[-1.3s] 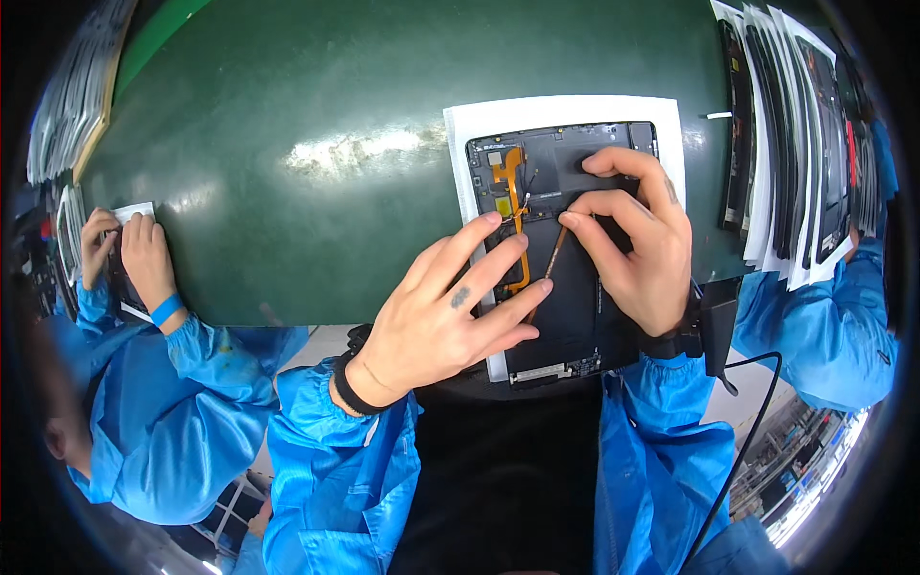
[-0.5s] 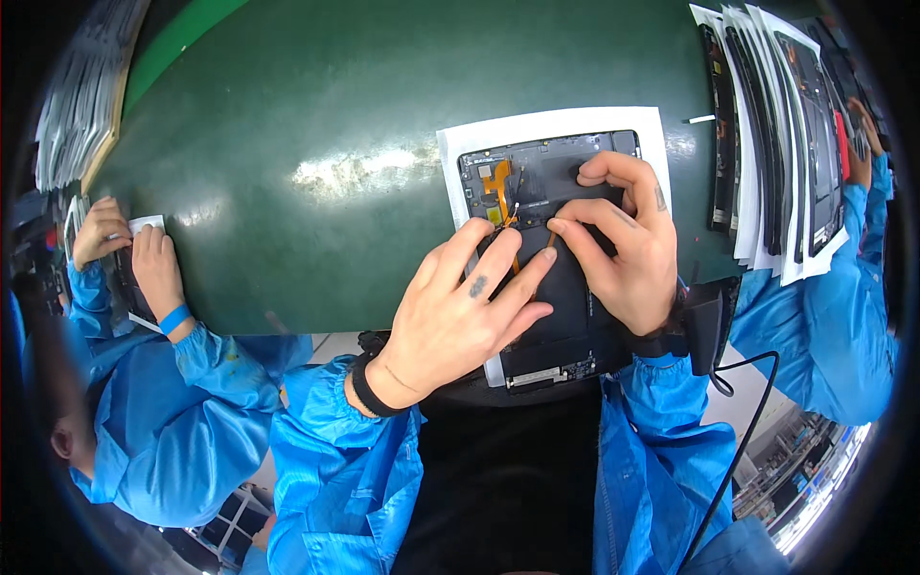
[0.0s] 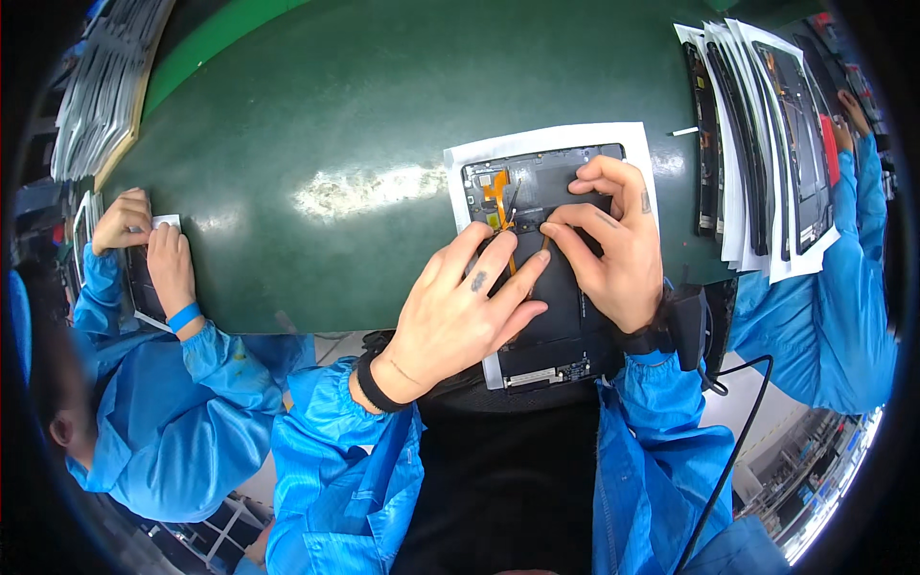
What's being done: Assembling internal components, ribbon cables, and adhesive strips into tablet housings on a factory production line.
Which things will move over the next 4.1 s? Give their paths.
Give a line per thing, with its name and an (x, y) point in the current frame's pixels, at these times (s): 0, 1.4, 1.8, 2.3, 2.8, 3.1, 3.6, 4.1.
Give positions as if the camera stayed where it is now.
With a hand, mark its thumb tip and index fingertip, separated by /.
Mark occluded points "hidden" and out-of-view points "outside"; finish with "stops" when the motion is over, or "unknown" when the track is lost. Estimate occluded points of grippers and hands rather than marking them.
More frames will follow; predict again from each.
black tablet housing on white sheet: (551, 264) (552, 258) (560, 267) (552, 251) (538, 260) stops
thin copper ribbon cable: (543, 250) (524, 274) (513, 280) stops
black ribbon cable: (582, 305) (582, 305) (582, 305) (573, 284) (557, 305) (567, 349) (557, 359) (556, 362)
left hand: (529, 305)/(540, 258) (532, 294)/(543, 236) (524, 277)/(536, 209) (468, 452)/(430, 423) (407, 475)/(370, 450) (386, 503)/(359, 474) (547, 399)/(564, 376) (540, 393)/(553, 374)
right hand: (552, 230)/(561, 216) (736, 205)/(678, 162) (695, 219)/(649, 188) (590, 198)/(586, 174) (571, 216)/(578, 203) (591, 290)/(604, 284) (559, 397)/(557, 390) (562, 381)/(566, 373)

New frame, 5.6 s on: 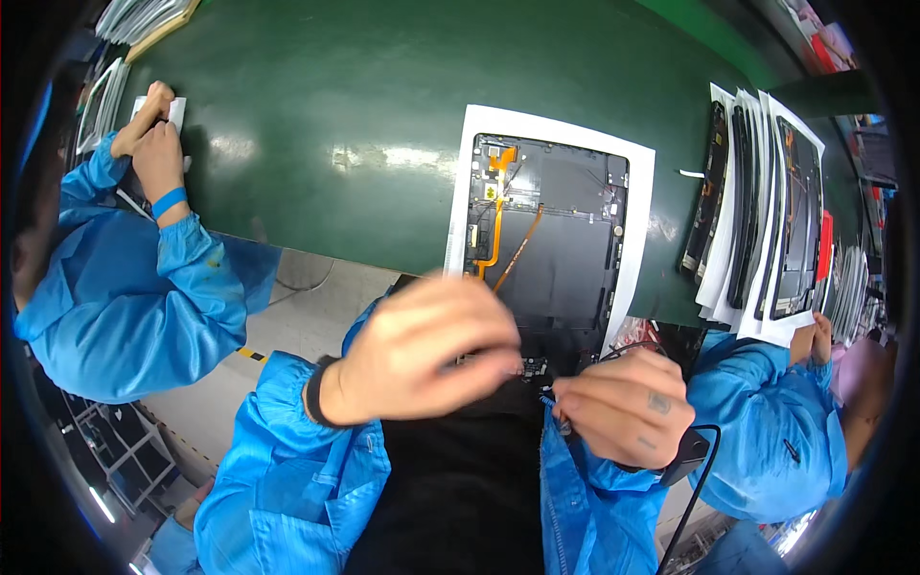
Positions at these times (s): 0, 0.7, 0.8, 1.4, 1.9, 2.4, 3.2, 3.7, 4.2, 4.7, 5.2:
black ribbon cable: (551, 377) (561, 286) (559, 284) stops
left hand: (499, 362)/(508, 329) (503, 346)/(536, 311) (506, 362)/(548, 331) (505, 375)/(544, 347) (497, 368)/(541, 345) (494, 368)/(539, 347) (499, 371)/(541, 345) (501, 368)/(540, 345) (503, 367)/(540, 347) (510, 362)/(540, 337) (510, 361)/(540, 335)
right hand: (562, 410)/(563, 393) (585, 223)/(593, 212) (582, 220)/(589, 209) stops

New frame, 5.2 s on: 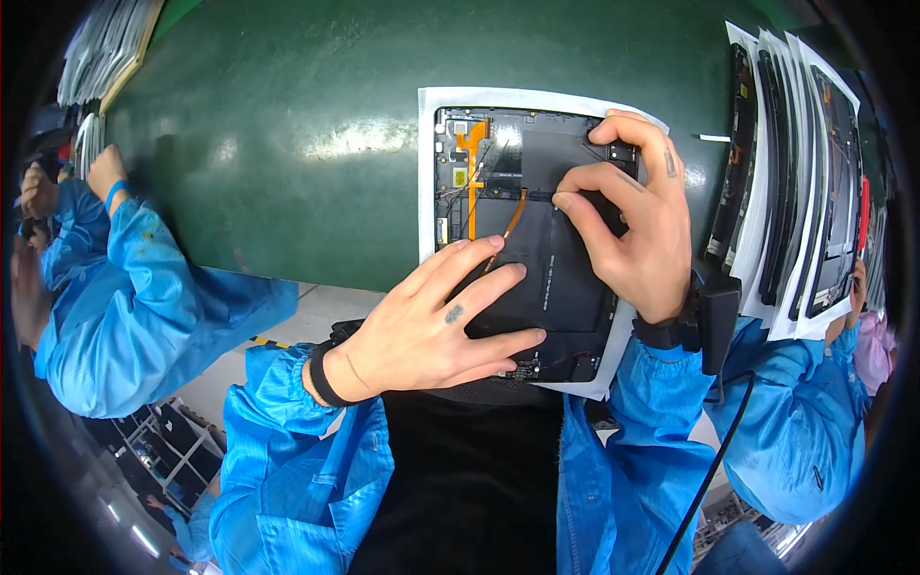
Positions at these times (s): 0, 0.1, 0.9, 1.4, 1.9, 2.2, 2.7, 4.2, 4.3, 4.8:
black tablet housing on white sheet: (532, 237) (531, 235) (533, 235) (529, 243) (530, 257) (361, 117) (300, 81) stops
black tablet housing on white sheet: (834, 193) (834, 193) (834, 193) (834, 193) (834, 193) (834, 193) (834, 193) (790, 227) (630, 222) (564, 266)
thin copper ribbon cable: hidden hidden hidden hidden hidden hidden hidden (749, 197) (749, 197) (521, 286)
left hand: (506, 366)/(536, 339) (505, 364)/(535, 336) (526, 301)/(554, 240) (436, 350)/(442, 294) (465, 325)/(469, 293) (298, 194)/(312, 175) (280, 254)/(269, 226) (563, 318)/(597, 253) (553, 253)/(558, 196) (481, 330)/(439, 250)
right hand: (570, 202)/(576, 186) (570, 201)/(575, 187) (572, 201)/(578, 188) (561, 192)/(583, 141) (683, 290)/(694, 285) (790, 338)/(809, 320) (796, 316)/(803, 306) (688, 374)/(693, 375) (547, 392)/(557, 382) (565, 225)/(575, 197)

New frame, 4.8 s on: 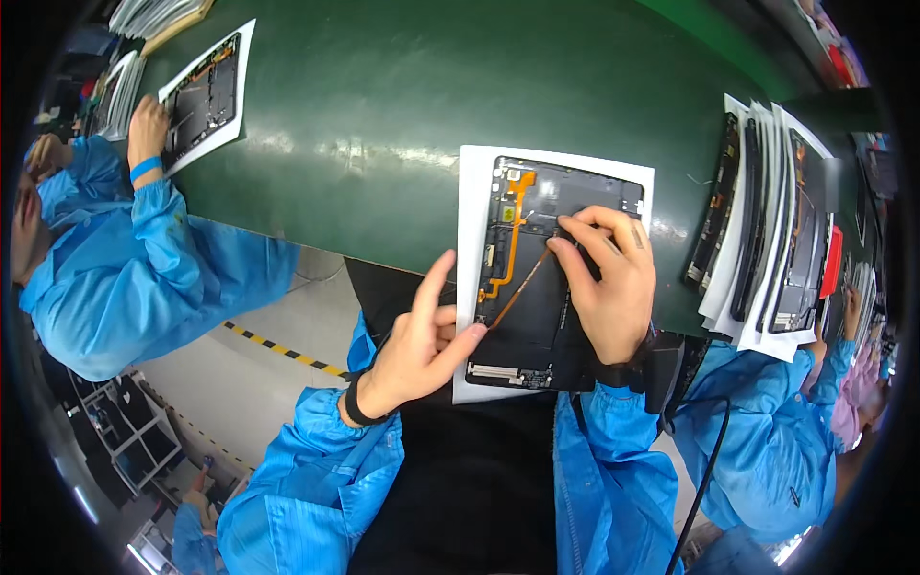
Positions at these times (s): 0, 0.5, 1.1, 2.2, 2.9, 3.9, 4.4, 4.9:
thin copper ribbon cable: (520, 287) (519, 287) (512, 300) (507, 304) (520, 295) (526, 285) stops
left hand: (474, 330)/(447, 252) (510, 327)/(531, 327) (498, 336)/(520, 321) (491, 326)/(494, 324) (491, 331)/(503, 293) (484, 339)/(508, 304) (486, 328)/(520, 295) (487, 322)/(532, 284)
right hand: (562, 242)/(573, 219) (553, 295)/(558, 289) (519, 337)/(523, 316) (601, 357)/(606, 342) (553, 286)/(558, 269) (564, 246)/(574, 242) stops

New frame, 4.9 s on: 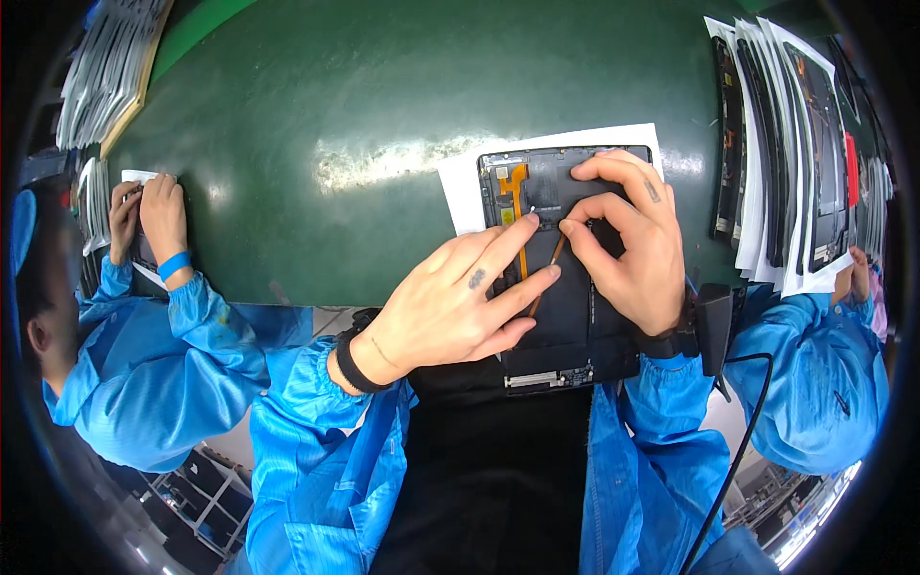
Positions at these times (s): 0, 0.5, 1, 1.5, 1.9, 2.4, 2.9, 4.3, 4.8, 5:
black tablet housing on white sheet: (569, 266) (568, 266) (570, 268) (571, 269) (571, 267) (571, 264) (545, 219) stops
thin copper ribbon cable: (549, 270) (549, 271) (552, 265) (550, 269) (546, 268) (549, 202) stops
black ribbon cable: (591, 305) (591, 305) (591, 305) (591, 305) (588, 302) (595, 303) (577, 315) (562, 331) (571, 388) (569, 394)
white adhesive backing strip: hidden hidden hidden hidden hidden hidden (587, 320) (565, 332) (717, 308) hidden
left hand: (519, 321)/(554, 273) (523, 315)/(554, 260) (532, 306)/(558, 251) (535, 293)/(563, 239) (534, 284)/(565, 227) (501, 335)/(498, 306) (489, 353)/(496, 342) (542, 398)/(563, 380) (504, 437)/(530, 428) (511, 446)/(535, 436)
right hand: (577, 226)/(585, 221) (576, 225)/(585, 219) (573, 226)/(583, 217) (612, 214)/(608, 196) (596, 218)/(600, 205) (607, 216)/(612, 208) (594, 363)/(601, 372) (584, 374)/(585, 368) (749, 305)/(743, 302) (749, 327)/(755, 317)

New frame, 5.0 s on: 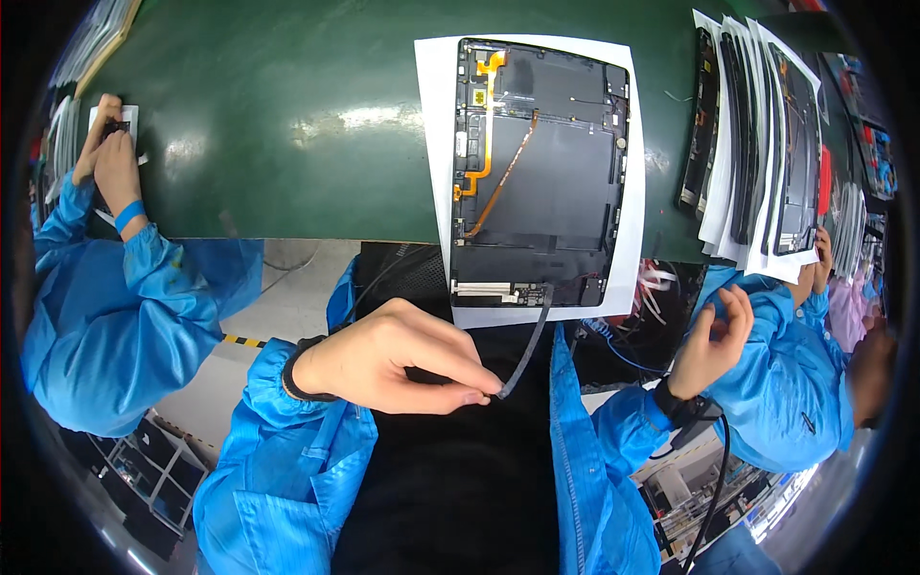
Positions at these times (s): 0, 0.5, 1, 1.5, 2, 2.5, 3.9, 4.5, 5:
black ribbon cable: (532, 345) (575, 289) (571, 209) (570, 198) (566, 194) (566, 189) (571, 203) stops
left hand: (471, 398)/(497, 387) (498, 294)/(514, 215) (487, 296)/(541, 238) (491, 295)/(550, 276) (491, 295)/(548, 275) (493, 294)/(546, 275) (508, 298)/(549, 270) (541, 195)/(574, 154) (443, 305)/(449, 277)
right hand: (707, 304)/(714, 294) (596, 316)/(595, 285) (586, 133)/(590, 119) (575, 131)/(581, 115) (573, 131)/(579, 115) (575, 129)/(579, 115) (578, 132)/(583, 100) (586, 124)/(581, 96) (569, 127)/(580, 96)

